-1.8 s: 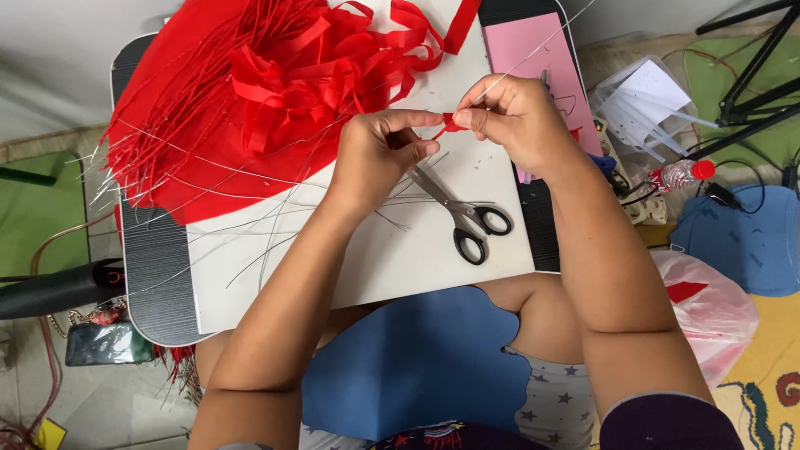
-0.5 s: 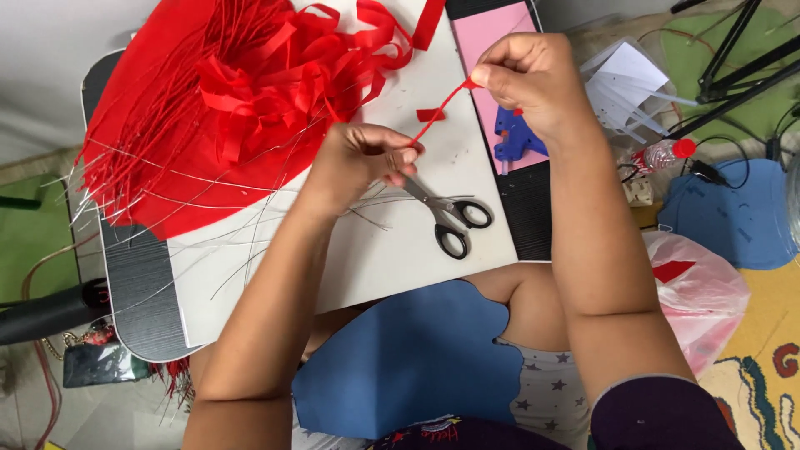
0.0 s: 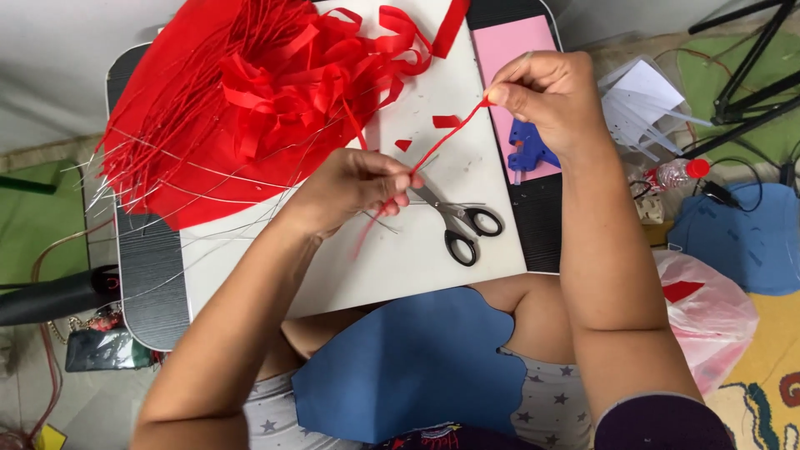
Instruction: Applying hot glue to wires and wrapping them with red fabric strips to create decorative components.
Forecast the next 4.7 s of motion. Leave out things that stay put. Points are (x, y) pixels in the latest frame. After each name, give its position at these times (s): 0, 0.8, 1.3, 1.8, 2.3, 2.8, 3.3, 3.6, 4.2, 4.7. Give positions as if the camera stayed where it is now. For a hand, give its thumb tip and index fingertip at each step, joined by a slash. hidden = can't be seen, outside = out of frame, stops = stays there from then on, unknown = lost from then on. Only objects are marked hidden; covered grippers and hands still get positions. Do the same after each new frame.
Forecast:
wire wrapped in red fabric strip: (425, 157) (419, 209) (407, 167) (394, 153) (391, 142) (391, 146) (393, 147) (395, 147) (398, 148) (400, 152)
blue hot glue gun: (530, 145) (530, 145) (530, 145) (530, 145) (564, 122) (471, 142) (458, 151) (455, 157) (458, 161) (465, 150)
left hand: (407, 180)/(417, 184) (420, 168)/(437, 161) (420, 151)/(423, 139) (404, 138)/(412, 125) (402, 131)/(405, 112) (403, 129)/(409, 115) (405, 129)/(411, 116) (405, 129)/(412, 116) (409, 131)/(415, 118) (412, 135)/(418, 122)
right hand: (491, 97)/(491, 88) (446, 150)/(446, 142) (436, 127)/(442, 128) (557, 187)/(568, 132) (542, 154)/(536, 152) (478, 177)/(476, 179) (466, 173)/(486, 170) (476, 175)/(486, 172) (491, 174)/(490, 175) (488, 166)/(496, 169)

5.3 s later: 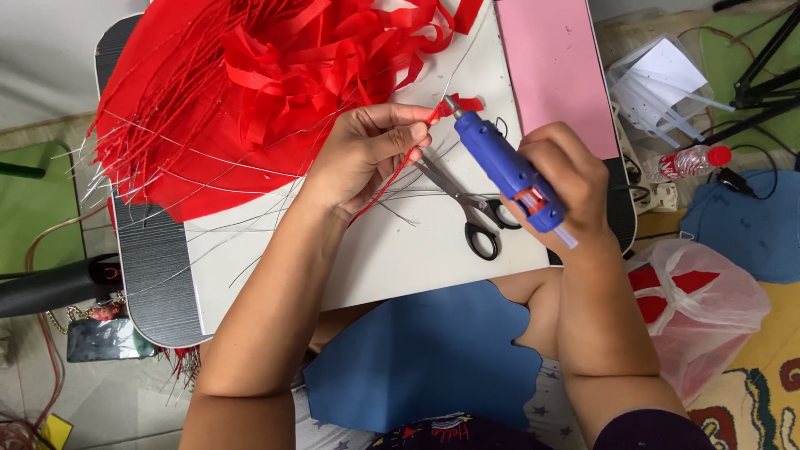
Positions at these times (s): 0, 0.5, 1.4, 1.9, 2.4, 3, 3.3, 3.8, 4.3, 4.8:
wire wrapped in red fabric strip: (412, 149) (415, 152) (419, 157) (421, 156) (421, 155) (418, 154) (418, 152) (421, 151) (452, 168) (439, 174)
blue hot glue gun: (505, 169) (524, 168) (538, 151) (540, 159) (543, 161) (537, 152) (535, 159) (582, 116) (593, 150) (593, 150)
left hand: (426, 130)/(432, 114) (430, 134)/(436, 118) (432, 138)/(437, 122) (435, 138)/(443, 122) (434, 136)/(442, 121) (433, 138)/(441, 123) (432, 137)/(439, 122) (427, 140)/(438, 125) (463, 174)/(479, 163) (455, 171)/(467, 159)
right hand: (507, 162)/(517, 167) (525, 165)/(528, 177) (531, 148)/(545, 170) (530, 152)/(545, 173) (533, 146)/(548, 176) (518, 150)/(539, 158) (521, 159)/(538, 164) (561, 149)/(592, 130) (509, 172)/(549, 139) (526, 145)/(513, 159)

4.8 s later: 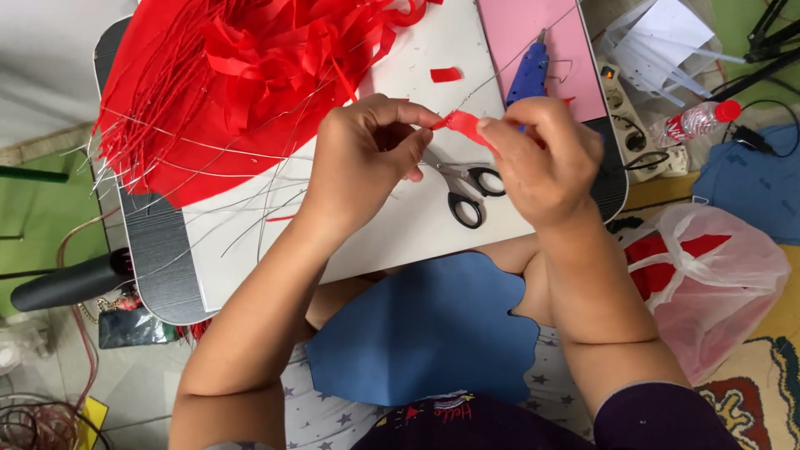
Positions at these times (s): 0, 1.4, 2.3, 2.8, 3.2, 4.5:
wire wrapped in red fabric strip: (406, 144) (406, 161) (351, 132) (424, 78) (379, 100) (343, 134)
left hand: (423, 139)/(434, 125) (434, 162)/(442, 157) (436, 161)/(437, 169) (450, 142)/(444, 128) (416, 131)/(422, 132) (251, 17)/(257, 13)
right hand: (494, 105)/(481, 122) (476, 147)/(489, 149) (474, 187)/(465, 186) (461, 161)/(467, 161) (439, 174)/(454, 175) (409, 230)/(420, 234)

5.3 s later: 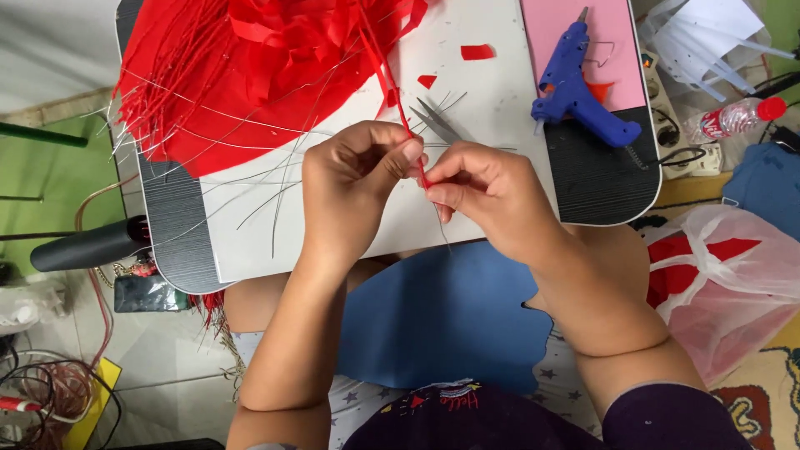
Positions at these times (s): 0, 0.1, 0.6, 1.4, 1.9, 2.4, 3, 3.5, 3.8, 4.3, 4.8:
wire wrapped in red fabric strip: (394, 90) (395, 91) (399, 85) (407, 87) (378, 94) (400, 111) (381, 85) (398, 96) (408, 79) (404, 89) (385, 90)
left hand: (415, 148)/(415, 149) (413, 149)/(420, 146) (429, 148)/(401, 126) (422, 160)/(413, 125) (410, 158)/(407, 155) (421, 170)/(431, 167) (433, 149)/(420, 149) (420, 149)/(432, 155) (452, 163)/(431, 149) (428, 152)/(435, 144) (446, 155)/(428, 153)
right hand: (431, 198)/(432, 188) (429, 195)/(433, 192) (426, 189)/(432, 189) (430, 193)/(433, 188) (425, 193)/(429, 187) (437, 210)/(434, 207) (442, 178)/(455, 176) (428, 191)/(436, 198) (445, 179)/(457, 177) (436, 184)/(433, 187) (438, 170)/(446, 169)

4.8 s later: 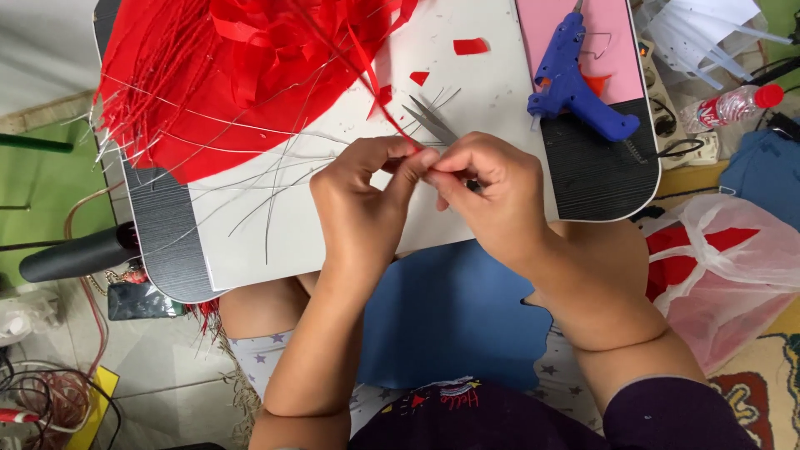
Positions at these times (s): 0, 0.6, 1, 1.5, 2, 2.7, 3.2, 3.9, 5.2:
wire wrapped in red fabric strip: (371, 90) (403, 90) (381, 87) (391, 99) (341, 109) (339, 94) (340, 102) (351, 96) (360, 94)
left hand: (436, 154)/(417, 153) (438, 156)/(434, 123) (432, 147)/(425, 151) (419, 147)/(433, 131) (419, 144)/(405, 158) (398, 132)/(394, 118) (409, 137)/(410, 136) (422, 139)/(419, 141) (410, 146)/(413, 129)
right hand: (429, 169)/(437, 169) (434, 186)/(440, 183) (435, 178)/(438, 175) (434, 190)/(431, 192) (433, 180)/(434, 176) (409, 190)/(425, 152) (421, 175)/(434, 181) (429, 178)/(436, 186) (441, 166)/(462, 172)

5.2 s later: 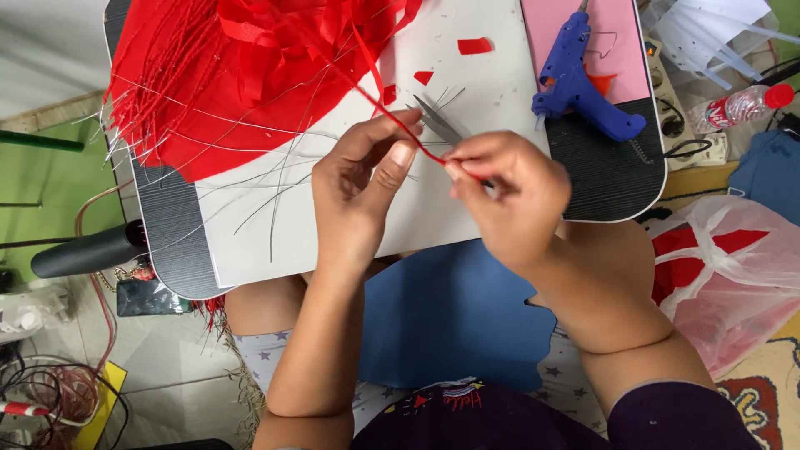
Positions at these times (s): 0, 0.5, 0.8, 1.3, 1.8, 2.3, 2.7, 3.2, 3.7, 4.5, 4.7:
wire wrapped in red fabric strip: (362, 91) (329, 114) (339, 117) (324, 123) (399, 234) (401, 216) (399, 236) (387, 257) (424, 204) (446, 165) (466, 168)
left hand: (413, 145)/(416, 127) (403, 137)/(411, 132) (398, 140)/(413, 142) (390, 134)/(400, 144) (405, 212)/(429, 188) (409, 221)/(417, 224) (412, 239)/(424, 249) (429, 223)/(442, 215) (458, 158)/(470, 134) (473, 126)/(489, 136) (493, 153)/(495, 135)
right hand: (444, 165)/(465, 171) (444, 167)/(464, 166) (440, 157)/(463, 159) (444, 159)/(459, 160) (469, 189)/(477, 205) (465, 172)/(467, 180) (453, 191)/(463, 197) (446, 186)/(449, 197) (482, 139)/(504, 101) (500, 98)/(512, 109) (514, 105)/(519, 121)

